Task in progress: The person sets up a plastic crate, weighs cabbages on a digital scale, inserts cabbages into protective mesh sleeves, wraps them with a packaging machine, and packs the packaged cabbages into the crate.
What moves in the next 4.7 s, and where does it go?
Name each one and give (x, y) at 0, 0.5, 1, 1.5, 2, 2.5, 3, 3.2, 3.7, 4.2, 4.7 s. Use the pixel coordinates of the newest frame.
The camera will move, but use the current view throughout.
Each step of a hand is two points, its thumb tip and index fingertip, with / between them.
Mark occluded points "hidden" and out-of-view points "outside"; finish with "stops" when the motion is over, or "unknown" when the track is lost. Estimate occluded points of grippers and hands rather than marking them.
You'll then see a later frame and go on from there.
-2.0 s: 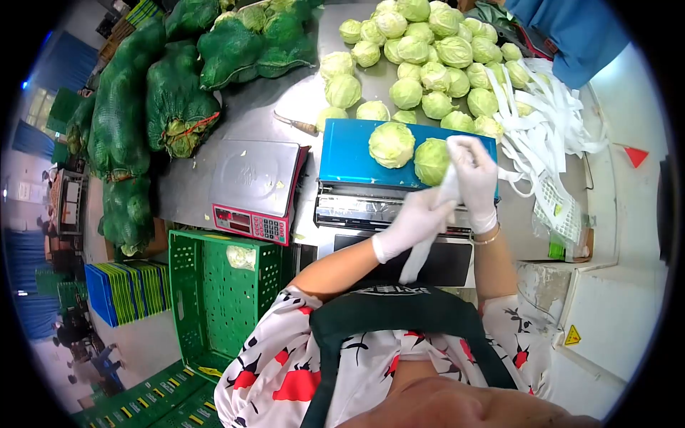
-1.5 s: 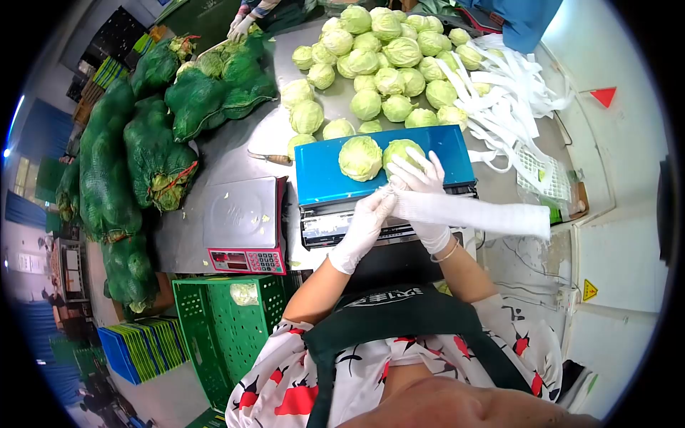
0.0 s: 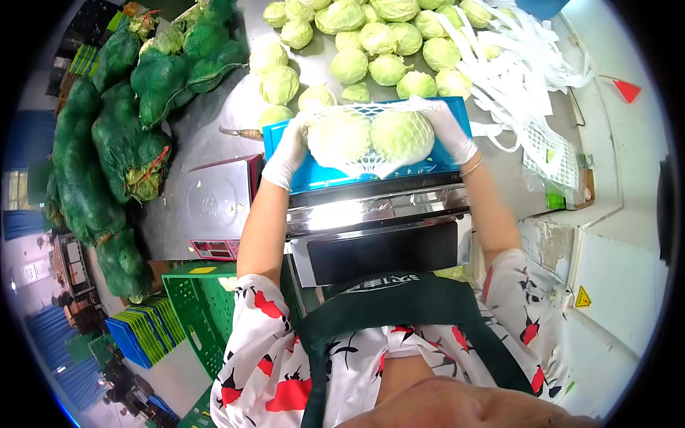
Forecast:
pale green cabbage: (340, 137) (346, 158) (356, 159) (354, 160) (354, 160) (347, 184) (359, 273) (360, 268) (362, 288) (343, 315) (204, 310)
green cabbage: (401, 135) (403, 152) (405, 152) (409, 150) (409, 150) (407, 177) (406, 263) (408, 259) (409, 282) (396, 295) (237, 322)
white foam mesh sleeve: (371, 139) (375, 158) (382, 157) (382, 156) (382, 156) (376, 180) (383, 267) (384, 264) (385, 285) (372, 304) (222, 315)
left hand: (312, 120)/(332, 114) (334, 130)/(346, 120) (362, 158)/(340, 131) (311, 220)/(288, 198) (337, 206)/(302, 141) (340, 201)/(329, 179) (343, 269)/(355, 271) (338, 291)/(336, 276) (343, 289)/(351, 288) (307, 290)/(337, 284) (200, 333)/(205, 307)
right hand: (410, 106)/(399, 107) (421, 114)/(417, 90) (403, 127)/(398, 114) (440, 191)/(451, 181) (447, 181)/(450, 125) (415, 182)/(410, 167) (425, 253)/(410, 260) (436, 270)/(434, 262) (419, 280)/(417, 278) (395, 281)/(374, 265) (260, 339)/(237, 298)

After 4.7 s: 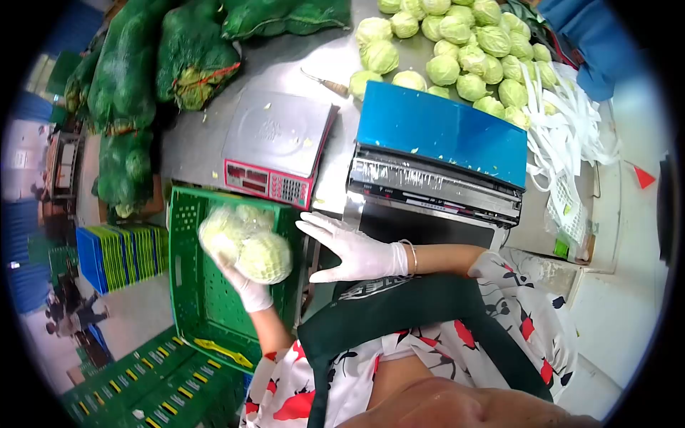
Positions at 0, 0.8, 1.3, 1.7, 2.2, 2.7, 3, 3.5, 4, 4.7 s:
pale green cabbage: (225, 233) hidden hidden hidden (247, 247) stops
small green cabbage: (365, 83) (365, 83) (368, 83) (297, 58) (189, 169) (161, 226) (184, 193) (362, 108) (395, 116) (445, 130)
pale green cabbage: (409, 81) (409, 85) (417, 57) (363, 72) (292, 118) (290, 117) (288, 117) (420, 97) (480, 138) (480, 138)
left hand: (213, 256)/(226, 231) (274, 122)/(257, 107) (362, 90)/(363, 65) (309, 65)/(296, 55) (182, 180)/(181, 163) (148, 251)/(148, 216) (168, 215)/(170, 180) (385, 119)/(347, 93) (469, 154)/(470, 108) (473, 122)/(476, 96)
right hand: (318, 272)/(307, 217) (402, 81)/(414, 72) (422, 42)/(407, 48) (361, 69)/(358, 59) (289, 120)/(298, 81) (285, 111)/(299, 78) (275, 124)/(289, 84) (407, 104)/(436, 78) (526, 100)/(530, 97) (583, 46)/(584, 39)

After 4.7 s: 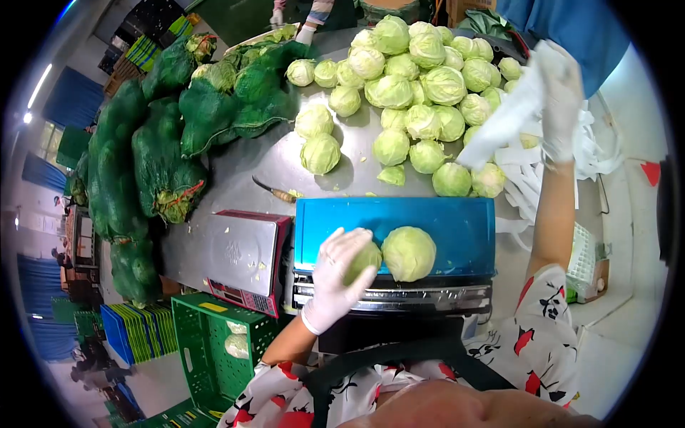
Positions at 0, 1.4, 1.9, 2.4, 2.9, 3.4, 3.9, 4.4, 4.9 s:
small green cabbage: (362, 260) (357, 264) (357, 264) (371, 266) (369, 257) (369, 268) (369, 268) (368, 248) (362, 349)
pale green cabbage: (408, 254) (408, 254) (408, 254) (424, 258) (422, 258) (425, 265) (425, 265) (422, 249) (405, 350)
white foam mesh sleeve: (505, 118) (369, 359) (389, 248) (398, 258) (396, 253) (396, 267) (396, 267) (395, 249) (384, 349)
left hand: (371, 266)/(368, 236) (299, 348)/(334, 336) (335, 243)/(337, 245) (359, 234)/(377, 232) (377, 269)/(346, 236) (317, 299)/(292, 278) (305, 347)/(310, 332) (372, 268)/(356, 225) (353, 346)/(362, 346)
right hand: (540, 62)/(539, 49) (436, 339)/(427, 334) (442, 224)/(441, 216) (435, 239)/(426, 225) (430, 249)/(434, 228) (469, 295)/(488, 283) (493, 355)/(491, 347) (421, 263)/(434, 223) (415, 344)/(404, 345)

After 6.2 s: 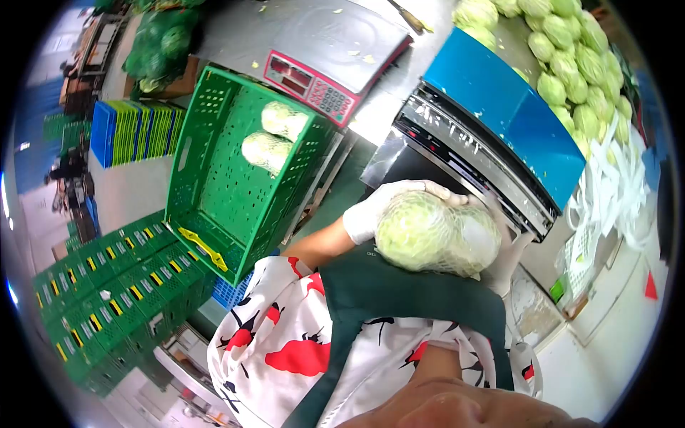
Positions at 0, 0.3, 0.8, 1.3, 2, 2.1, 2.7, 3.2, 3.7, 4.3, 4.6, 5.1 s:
small green cabbage: (414, 230) (294, 136) (238, 176) hidden hidden hidden hidden (238, 198) stops
pale green cabbage: (471, 240) (355, 174) (260, 189) hidden hidden hidden hidden hidden hidden hidden hidden hidden
white foam mesh sleeve: (443, 234) (319, 156) (248, 182) hidden hidden hidden hidden (246, 200) stops
large green cabbage: (479, 39) (479, 39) (479, 39) (479, 39) (478, 39) (477, 32) (563, 138) (565, 141) (565, 141) (531, 138) (543, 129) (543, 139)
white foam mesh sleeve: hidden hidden hidden hidden hidden hidden (580, 221) (563, 181) (515, 197) (528, 127) (537, 125) (540, 136)
left hand: (422, 178)/(452, 187) (244, 180)/(286, 134) (242, 173)/(238, 170) (344, 33)/(330, 17) (484, 37)/(472, 33) (479, 27)/(468, 26) (547, 160)/(568, 114) (549, 150)/(549, 157) (516, 147)/(526, 171) (515, 90)/(532, 109) (527, 91)/(541, 100) (451, 115)/(445, 77)
right hand: (511, 215)/(482, 194) (382, 180)/(377, 139) (398, 161)/(399, 139) (593, 146)/(595, 142) (621, 145)/(624, 136) (639, 156)/(645, 141) (597, 161)/(597, 148) (559, 200)/(554, 187) (552, 208)/(549, 203) (568, 124)/(553, 117) (571, 139)/(573, 125) (552, 190)/(575, 196)

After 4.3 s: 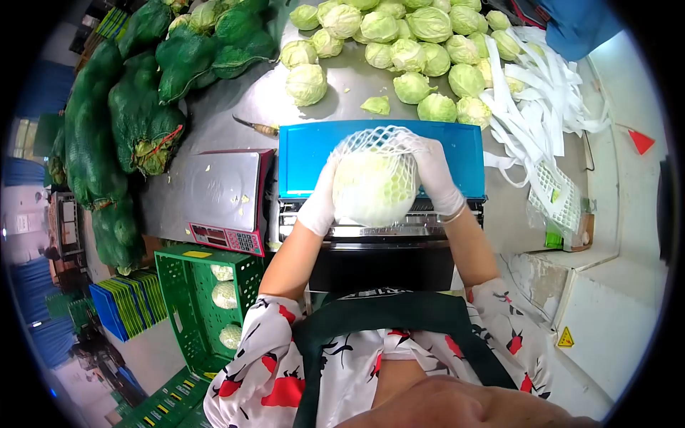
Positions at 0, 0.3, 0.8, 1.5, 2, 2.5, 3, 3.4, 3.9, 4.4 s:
large green cabbage: (375, 186) (383, 166) (391, 174) (391, 174) (382, 153) (383, 285) (377, 282) (380, 292) (367, 325) (256, 310)
white foam mesh sleeve: (375, 171) (382, 162) (392, 169) (392, 169) (382, 153) (385, 284) (378, 281) (380, 292) (369, 323) (258, 308)
left hand: (345, 148)/(371, 149) (350, 143)/(372, 134) (308, 216)/(282, 193) (294, 251)/(297, 250) (374, 191)/(359, 126) (369, 293)/(376, 267) (344, 297)/(354, 285) (333, 294)/(340, 294) (360, 286)/(368, 267) (244, 314)/(248, 284)
right hand: (406, 136)/(392, 139) (417, 146)/(419, 124) (440, 203)/(470, 186) (454, 267)/(451, 262) (393, 187)/(398, 117) (400, 271)/(392, 254) (420, 292)/(413, 286) (422, 300)/(422, 299) (370, 288)/(349, 291) (274, 297)/(267, 275)

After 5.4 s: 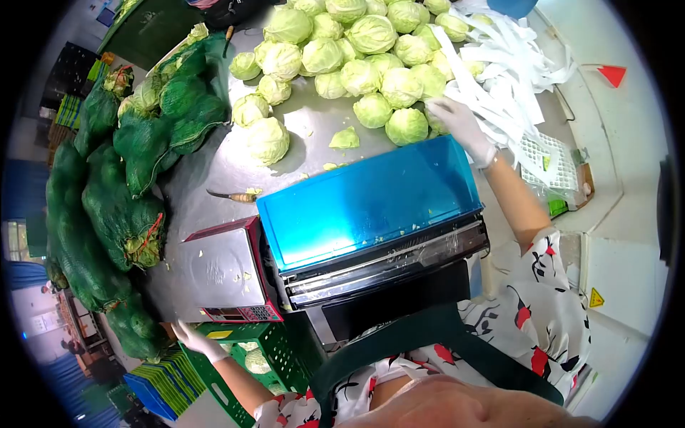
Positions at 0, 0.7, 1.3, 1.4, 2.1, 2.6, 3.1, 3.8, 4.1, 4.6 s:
pale leafy cabbage: (361, 77) (359, 76) (282, 172) (296, 195) (363, 223) (344, 231) (319, 241) stops
green leafy cabbage: (372, 109) (375, 102) (352, 112) (349, 112) (408, 219) stops
white foam mesh sleeve: hidden hidden hidden hidden hidden (456, 59) (388, 253) (496, 275) (401, 346) (418, 314)
left hand: (182, 319)/(177, 317) (362, 68)/(338, 85) (264, 174)/(271, 161) (287, 199)/(282, 179) (402, 248)/(387, 206) (400, 247)/(384, 201) (388, 279)/(371, 261) (387, 314)/(389, 289) (381, 311)/(393, 301) (383, 330)/(397, 309)
right hand: (429, 108)/(424, 108) (377, 118)/(372, 104) (358, 127)/(351, 100) (352, 118)/(344, 104) (429, 191)/(424, 164) (458, 81)/(462, 82) (398, 239)/(390, 218) (419, 286)/(409, 265) (421, 293)/(418, 265) (475, 290)/(460, 267)

